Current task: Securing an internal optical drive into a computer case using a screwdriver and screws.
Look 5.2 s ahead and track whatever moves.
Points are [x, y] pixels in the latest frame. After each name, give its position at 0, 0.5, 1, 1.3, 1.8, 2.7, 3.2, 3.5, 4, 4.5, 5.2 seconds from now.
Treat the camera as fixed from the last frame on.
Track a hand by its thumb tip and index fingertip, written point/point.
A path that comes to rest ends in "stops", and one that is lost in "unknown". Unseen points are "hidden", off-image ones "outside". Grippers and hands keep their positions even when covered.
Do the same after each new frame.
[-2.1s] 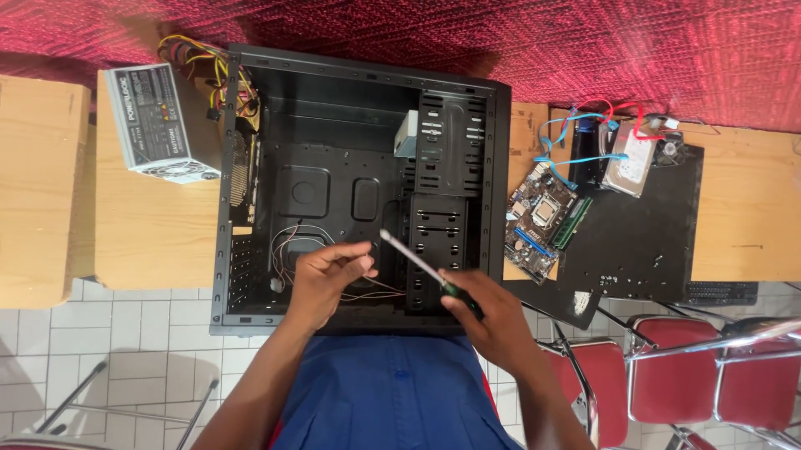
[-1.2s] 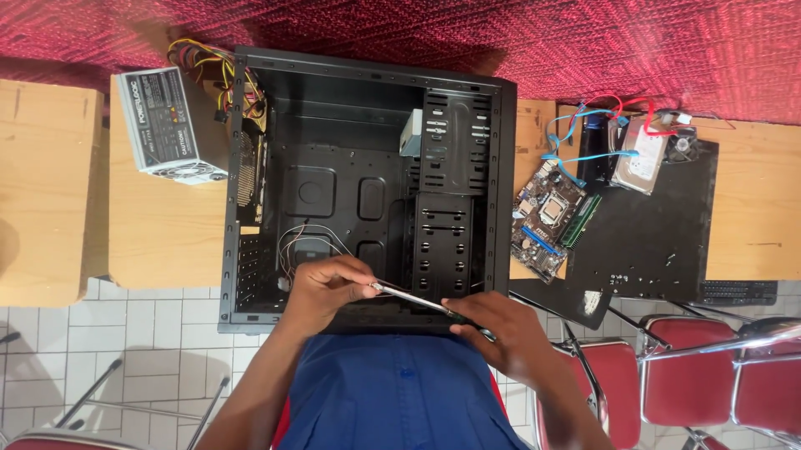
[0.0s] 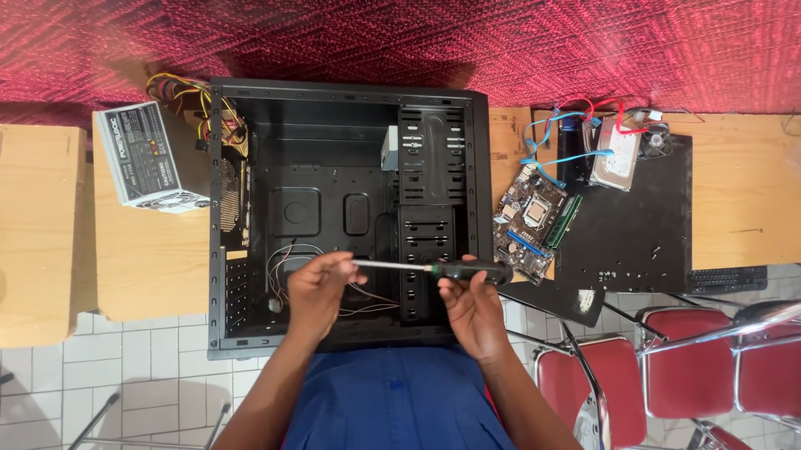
screwdriver with black and green handle: [434, 269] [469, 232] [496, 161] [491, 156] [488, 141] [418, 83] [431, 87] [433, 79] [436, 78] [434, 92] [437, 111]
small silver screw: [353, 261] [400, 203] [419, 137] [420, 136] [405, 134] hidden hidden hidden hidden hidden hidden
left hand: [350, 265]/[350, 252] [403, 208]/[392, 184] [423, 156]/[382, 132] [422, 158]/[381, 133] [422, 159]/[381, 134] [419, 160]/[384, 124] [417, 161]/[398, 126] [419, 160]/[398, 129] stops
right hand: [482, 276]/[461, 259] [515, 250]/[503, 232] [539, 170]/[528, 156] [530, 165]/[520, 153] [521, 142]/[513, 135] [444, 63]/[425, 20] [431, 53]/[452, 47] [493, 67]/[435, 31] [437, 50]/[443, 37] [441, 89]/[453, 51] [465, 117]/[460, 97]

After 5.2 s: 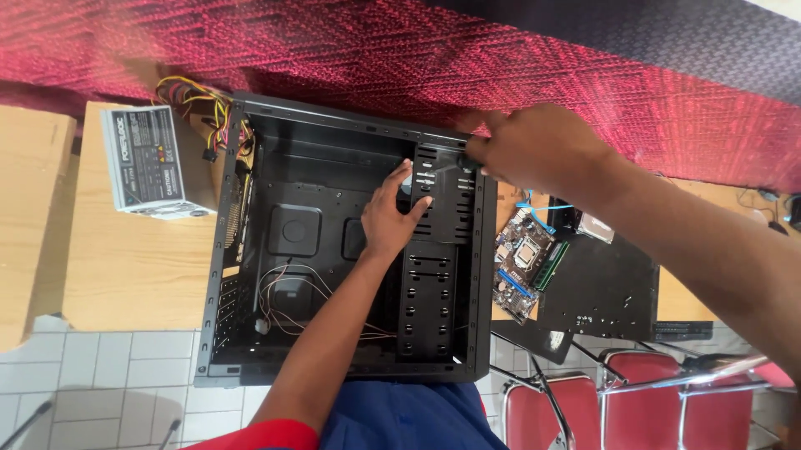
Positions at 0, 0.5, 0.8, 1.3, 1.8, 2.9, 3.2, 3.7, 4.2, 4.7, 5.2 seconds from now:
screwdriver with black and green handle: [466, 161] [461, 146] [448, 158] [468, 148] [466, 156] [471, 167] [465, 150] [466, 158] [468, 143] [477, 160] [485, 155]
right hand: [493, 171]/[489, 151] [495, 158]/[470, 117] [496, 146]/[464, 141] [478, 142]/[531, 132] [506, 144]/[507, 141] [499, 174]/[519, 173] [458, 165]/[493, 141] [506, 150]/[506, 145] [484, 152]/[510, 144] [514, 162]/[518, 156] [507, 174]/[512, 130]

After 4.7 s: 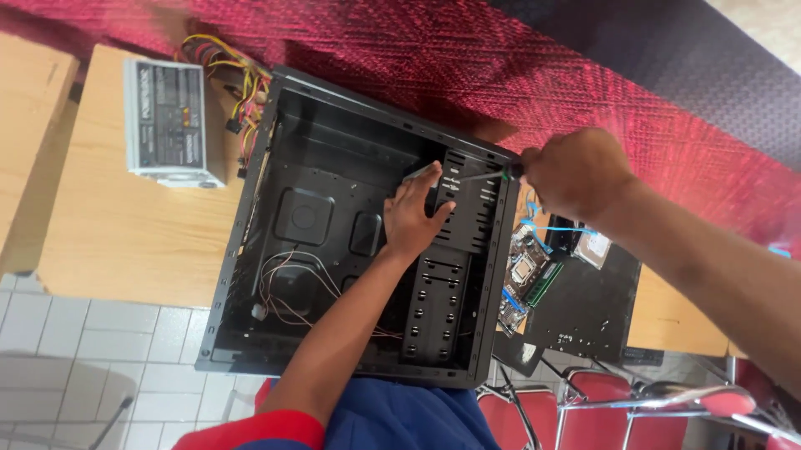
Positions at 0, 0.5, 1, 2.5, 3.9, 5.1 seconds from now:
silver optical drive: [429, 183] [422, 180] [422, 180] [412, 182] stops
right hand: [547, 180]/[551, 174] [543, 191]/[548, 148] [523, 171]/[568, 191] [541, 157]/[546, 155] [559, 159]/[546, 175] [516, 180]/[567, 190]

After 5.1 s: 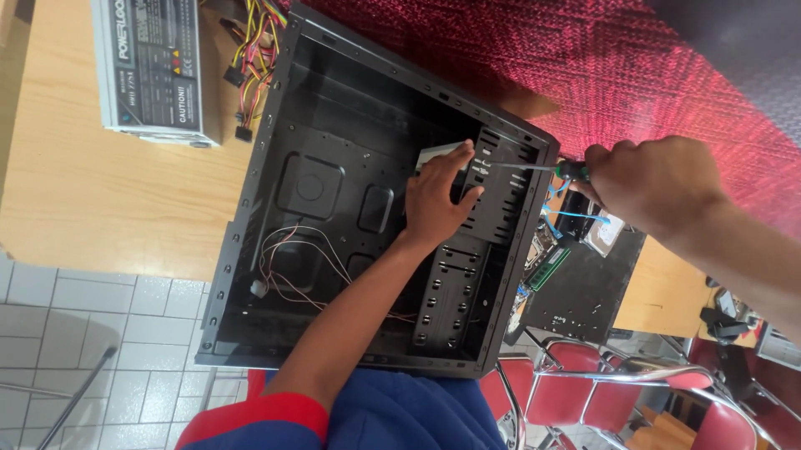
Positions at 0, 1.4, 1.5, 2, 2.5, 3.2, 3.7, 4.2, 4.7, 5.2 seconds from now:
screwdriver with black and green handle: [563, 169] [559, 168] [560, 172] [595, 164] [591, 267] [588, 346] [601, 327] [595, 335] [578, 267] [554, 198]
silver optical drive: [441, 159] [439, 159] [437, 160] [450, 161] [455, 157] [458, 149] [471, 157] [456, 157] stops
small silver screw: hidden hidden hidden hidden hidden [633, 308] [648, 288] [638, 302] [621, 225] [600, 127]
left hand: [480, 188]/[471, 148] [479, 187]/[471, 147] [479, 187]/[470, 148] [459, 179]/[469, 138] [450, 170]/[469, 137] [431, 179]/[481, 156] [448, 175]/[482, 138] [441, 168]/[444, 136] [465, 174]/[451, 139] [474, 175]/[455, 136]
right hand: [572, 176]/[629, 193] [575, 187]/[621, 191] [568, 185]/[625, 203] [652, 183]/[675, 160] unknown

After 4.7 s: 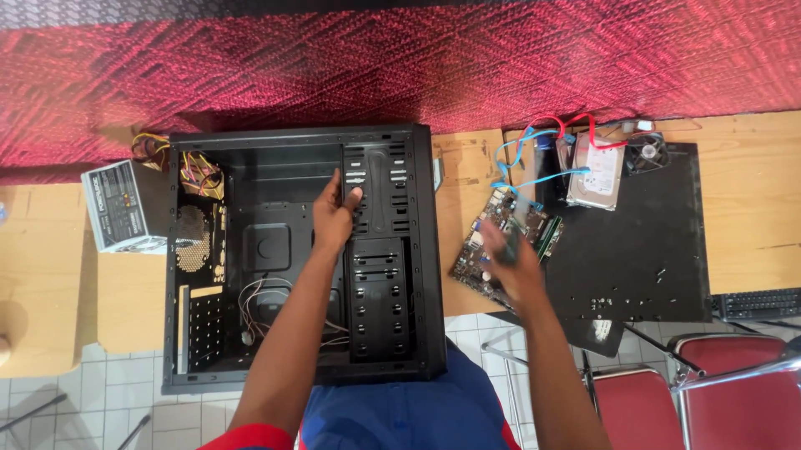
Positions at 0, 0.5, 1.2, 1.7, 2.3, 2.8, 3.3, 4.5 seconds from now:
screwdriver with black and green handle: [513, 234] [456, 176] [453, 180] [419, 93] [371, 138] [369, 137] [331, 141] [348, 142]
silver optical drive: [353, 183] [340, 178] [340, 176] [338, 177] [327, 180] stops
small silver screw: [549, 171] [456, 96] [386, 106] [310, 81] [328, 171] [328, 169] hidden hidden
right hand: [478, 261]/[495, 230] [440, 218]/[443, 196] [462, 217]/[470, 181] [453, 116]/[503, 55] [381, 86]/[399, 107] [375, 92]/[393, 105] [309, 132]/[328, 137] [333, 122]/[351, 128]

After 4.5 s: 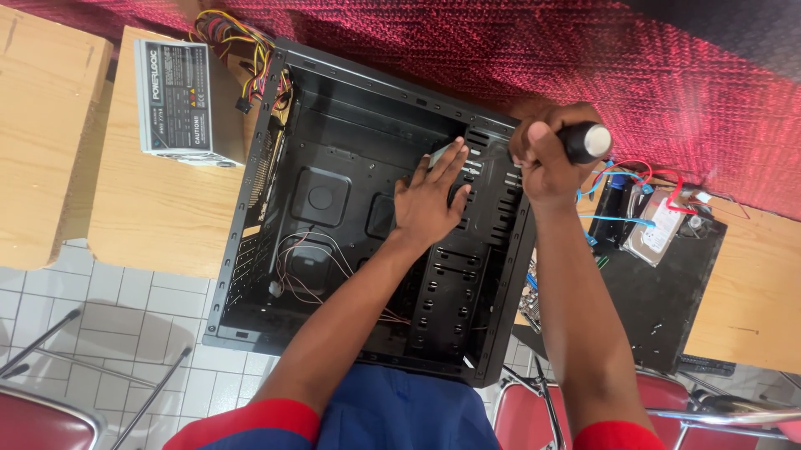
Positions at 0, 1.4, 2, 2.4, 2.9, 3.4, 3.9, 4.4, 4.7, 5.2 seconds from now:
screwdriver with black and green handle: [538, 153] [546, 156] [539, 143] [527, 137] [533, 134] [544, 133] [530, 144] [529, 156] [530, 154] [540, 149]
silver optical drive: [443, 157] [443, 159] [445, 156] [452, 157] [449, 156] [448, 158] [445, 158] [431, 168] [430, 170] [424, 165]
right hand: [534, 124]/[548, 139] [576, 127]/[583, 127] [541, 106]/[565, 116] [515, 140]/[538, 103] [521, 106]/[541, 114] [561, 99]/[585, 92] [552, 138]/[580, 119] [605, 144]/[581, 134] [550, 160]/[593, 139] [555, 156]/[587, 177]

